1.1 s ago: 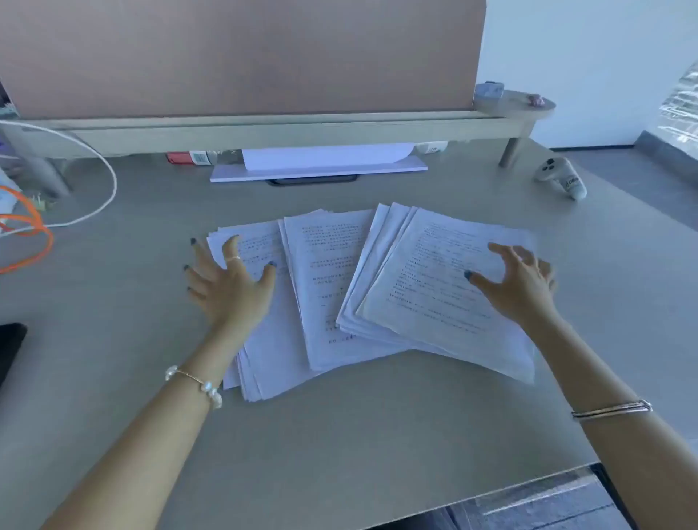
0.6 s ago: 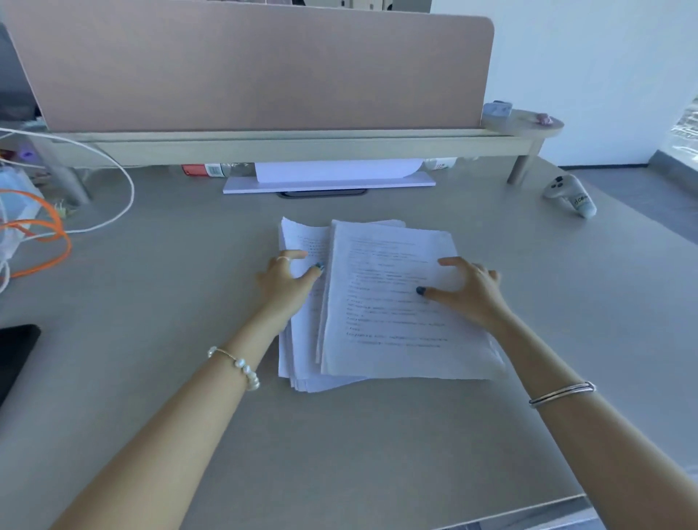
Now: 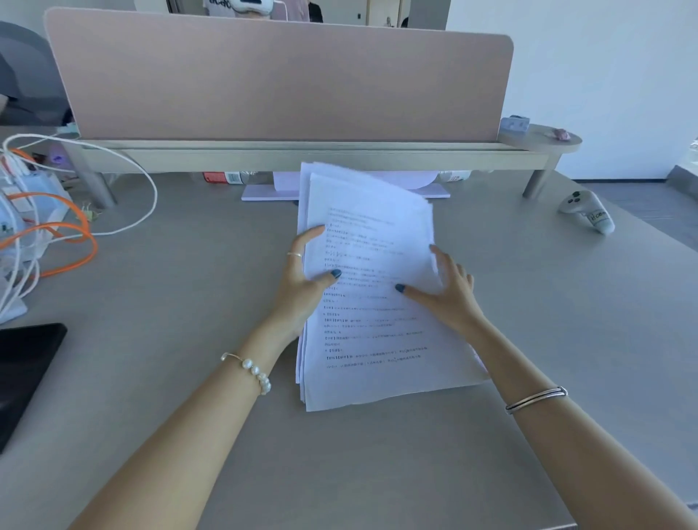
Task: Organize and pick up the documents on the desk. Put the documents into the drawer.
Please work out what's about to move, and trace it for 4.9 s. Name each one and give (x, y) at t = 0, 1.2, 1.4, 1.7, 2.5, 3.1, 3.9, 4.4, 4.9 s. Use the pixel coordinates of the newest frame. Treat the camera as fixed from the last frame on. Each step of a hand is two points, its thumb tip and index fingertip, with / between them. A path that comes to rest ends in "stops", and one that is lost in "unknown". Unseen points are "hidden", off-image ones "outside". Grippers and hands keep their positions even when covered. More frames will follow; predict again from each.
stack of printed documents: (376, 290) (425, 201) (438, 210) (447, 217) (588, 257) outside outside outside outside
left hand: (340, 273)/(329, 231) (390, 248)/(388, 236) (404, 258)/(398, 244) (403, 262)/(401, 253) (488, 251)/(491, 218) outside outside outside outside
right hand: (398, 287)/(429, 249) (473, 256)/(482, 235) (495, 267)/(505, 246) (501, 270)/(510, 252) (664, 293)/(673, 270) outside outside outside outside

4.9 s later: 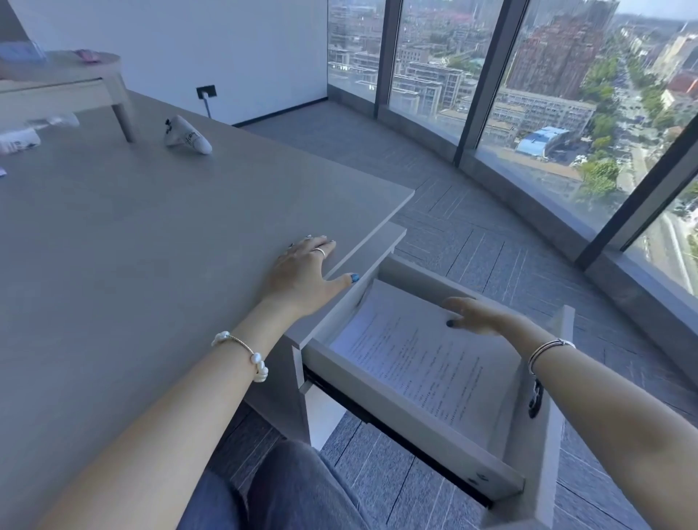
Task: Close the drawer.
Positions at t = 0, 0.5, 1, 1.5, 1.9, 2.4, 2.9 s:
gray desk drawer: (434, 385) (434, 385) (434, 385) (433, 388) (401, 360) (370, 339) (352, 321)
right hand: (449, 323)/(441, 307) (435, 323)/(440, 306) (524, 334)/(522, 317) (554, 374)/(553, 353) (499, 361)/(518, 318) (420, 319)/(438, 289) (386, 297)/(390, 270)

